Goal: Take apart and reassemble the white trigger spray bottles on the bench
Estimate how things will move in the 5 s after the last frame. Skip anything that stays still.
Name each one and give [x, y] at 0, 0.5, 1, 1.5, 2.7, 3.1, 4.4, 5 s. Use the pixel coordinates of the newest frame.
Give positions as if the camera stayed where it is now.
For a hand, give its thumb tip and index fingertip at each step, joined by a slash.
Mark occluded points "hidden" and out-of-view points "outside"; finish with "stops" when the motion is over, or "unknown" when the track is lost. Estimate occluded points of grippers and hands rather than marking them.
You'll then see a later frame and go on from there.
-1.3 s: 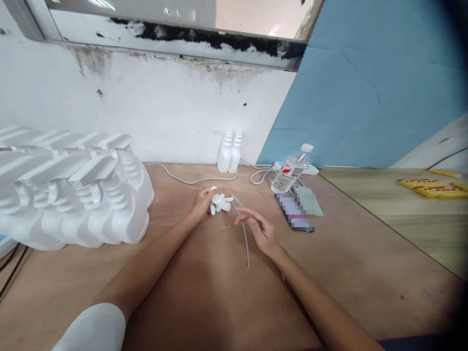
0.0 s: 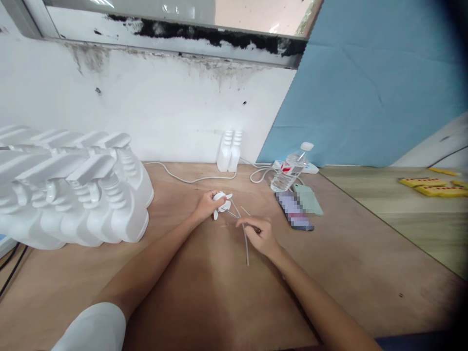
small screwdriver: [247, 223] [242, 221] [240, 219] [233, 221] [240, 214] [253, 218] [254, 209] hidden
white trigger sprayer head: [219, 201] [216, 198] [215, 199] [214, 197] [209, 193] [210, 197] [205, 198] [205, 198]
white plastic bottle: [123, 209] [123, 209] [123, 209] [123, 209] [123, 209] [123, 209] [180, 235] [245, 292]
white trigger sprayer head: [94, 171] [94, 171] [94, 171] [94, 171] [94, 171] [94, 171] [168, 175] [244, 211]
left hand: [227, 199]/[222, 200] [223, 192]/[217, 197] [221, 189]/[216, 197] [216, 185]/[213, 195] [210, 183]/[209, 191] [214, 190]/[210, 195] [165, 171]/[173, 166] [247, 207]/[249, 205]
right hand: [247, 226]/[237, 229] [240, 222]/[236, 232] [239, 219]/[235, 227] [231, 223]/[220, 221] [243, 223]/[226, 214] [251, 218]/[239, 214] [254, 210]/[244, 206] [251, 229]/[236, 221]

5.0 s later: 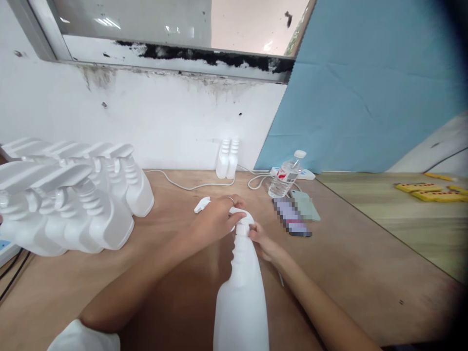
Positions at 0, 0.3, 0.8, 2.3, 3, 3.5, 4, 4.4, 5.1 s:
white plastic bottle: [242, 297] [236, 278] [233, 237] [173, 194] [207, 160] [216, 159] stops
white trigger sprayer head: [241, 217] [251, 206] [273, 193] [324, 200] [266, 195] [265, 194] [260, 194] [226, 216] [209, 209]
thin translucent dip tube: hidden hidden hidden [286, 200] [271, 250] [268, 252] [273, 267] [274, 290] [274, 290]
left hand: [243, 213]/[244, 210] [244, 210]/[241, 201] [246, 233]/[238, 211] [182, 181]/[193, 196] [210, 170]/[202, 160] [219, 169]/[210, 164] [201, 192]/[200, 192] [225, 220]/[223, 206] [211, 200]/[211, 205]
right hand: [246, 234]/[234, 227] [250, 213]/[246, 215] [277, 200]/[267, 200] [321, 216]/[315, 205] [270, 201]/[272, 208] [266, 202]/[267, 209] [259, 205]/[260, 196] [234, 226]/[229, 213] [240, 229]/[235, 218]

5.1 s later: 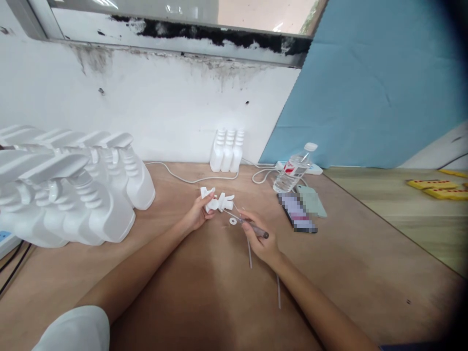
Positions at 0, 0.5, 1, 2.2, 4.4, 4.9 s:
small screwdriver: [250, 224] [241, 227] [242, 227] [232, 237] [263, 224] [265, 226]
white trigger sprayer head: [211, 203] [210, 209] [216, 210] [213, 209] [220, 240] [220, 240]
white plastic bottle: [108, 211] [108, 211] [108, 211] [108, 211] [108, 211] [154, 244]
white trigger sprayer head: [67, 168] [67, 168] [67, 168] [67, 168] [67, 168] [160, 201]
left hand: [214, 194]/[214, 199] [218, 203]/[214, 202] [227, 210]/[219, 208] [220, 200]/[218, 205] unknown
right hand: [245, 225]/[239, 213] [236, 228]/[230, 222] [236, 226]/[236, 228] [227, 237]/[213, 231] [251, 216]/[241, 216] [254, 215]/[242, 216]

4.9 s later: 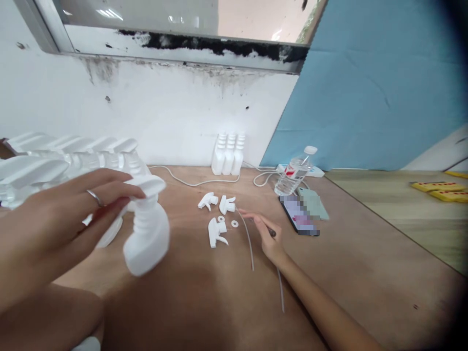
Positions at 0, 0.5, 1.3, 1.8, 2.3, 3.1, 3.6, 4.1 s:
small screwdriver: [266, 228] [270, 224] [275, 218] [272, 227] [270, 230] [266, 236] [280, 233] [275, 230]
white plastic bottle: [152, 241] [246, 314] [245, 285] [235, 234] [230, 241] [224, 236] [201, 216] [197, 163]
white trigger sprayer head: [169, 205] [253, 235] [255, 206] [278, 194] [283, 198] [290, 204] [321, 202] [293, 189]
thin translucent dip tube: hidden hidden hidden hidden hidden hidden [266, 197] [300, 259]
right hand: [256, 218]/[243, 219] [250, 227]/[252, 235] [256, 215]/[256, 214] [273, 202]/[275, 213] [273, 208]/[266, 206] [268, 219]/[270, 208] [308, 210]/[305, 203] [296, 200]/[286, 199]

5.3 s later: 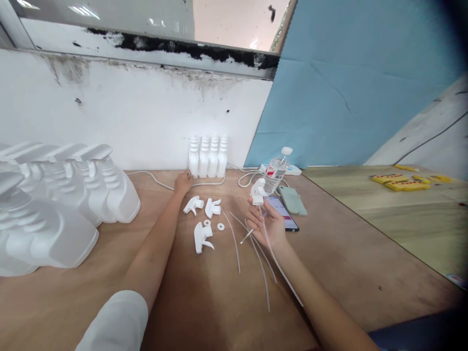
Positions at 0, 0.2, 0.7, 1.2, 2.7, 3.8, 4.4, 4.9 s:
small screwdriver: [252, 230] [252, 226] [254, 236] [253, 240] [264, 211] [235, 234] [232, 234] [229, 230]
white trigger sprayer head: [258, 192] [257, 191] [250, 195] [247, 194] [195, 211] [200, 219] [202, 220] [197, 219]
thin translucent dip tube: [276, 261] [277, 267] [265, 265] [261, 264] [240, 278] stops
left hand: [192, 176]/[191, 174] [191, 176]/[191, 170] [187, 193]/[192, 192] [216, 261]/[218, 262] [193, 203]/[201, 208] [206, 209]/[204, 219] [208, 212]/[204, 216] [201, 206]/[199, 214]
right hand: [261, 201]/[253, 200] [257, 201]/[253, 198] [254, 204]/[248, 201] [254, 200]/[253, 211] [257, 203]/[255, 192] [226, 231]/[223, 234] [226, 227]/[221, 231] [224, 224]/[215, 228]

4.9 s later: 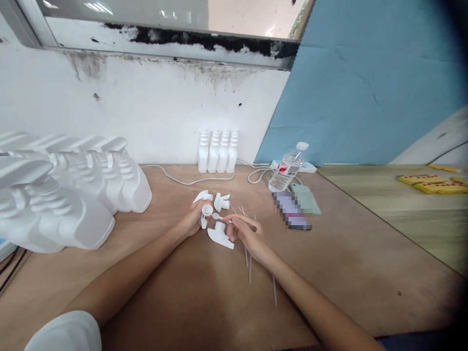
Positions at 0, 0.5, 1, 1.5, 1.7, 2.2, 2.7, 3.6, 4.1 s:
small screwdriver: [238, 223] [231, 235] [233, 238] [249, 234] [249, 234] [248, 233] [248, 234] [251, 228] [250, 238]
white trigger spray bottle: [74, 214] [74, 214] [74, 214] [74, 214] [74, 214] [74, 214] [74, 214] [166, 211] [212, 290]
right hand: [234, 218]/[224, 221] [225, 237]/[215, 219] [229, 236]/[214, 230] [241, 227]/[229, 218] [241, 227]/[229, 219] [241, 226]/[229, 220] [241, 227]/[230, 222] [242, 223]/[232, 222] [261, 244]/[223, 236]

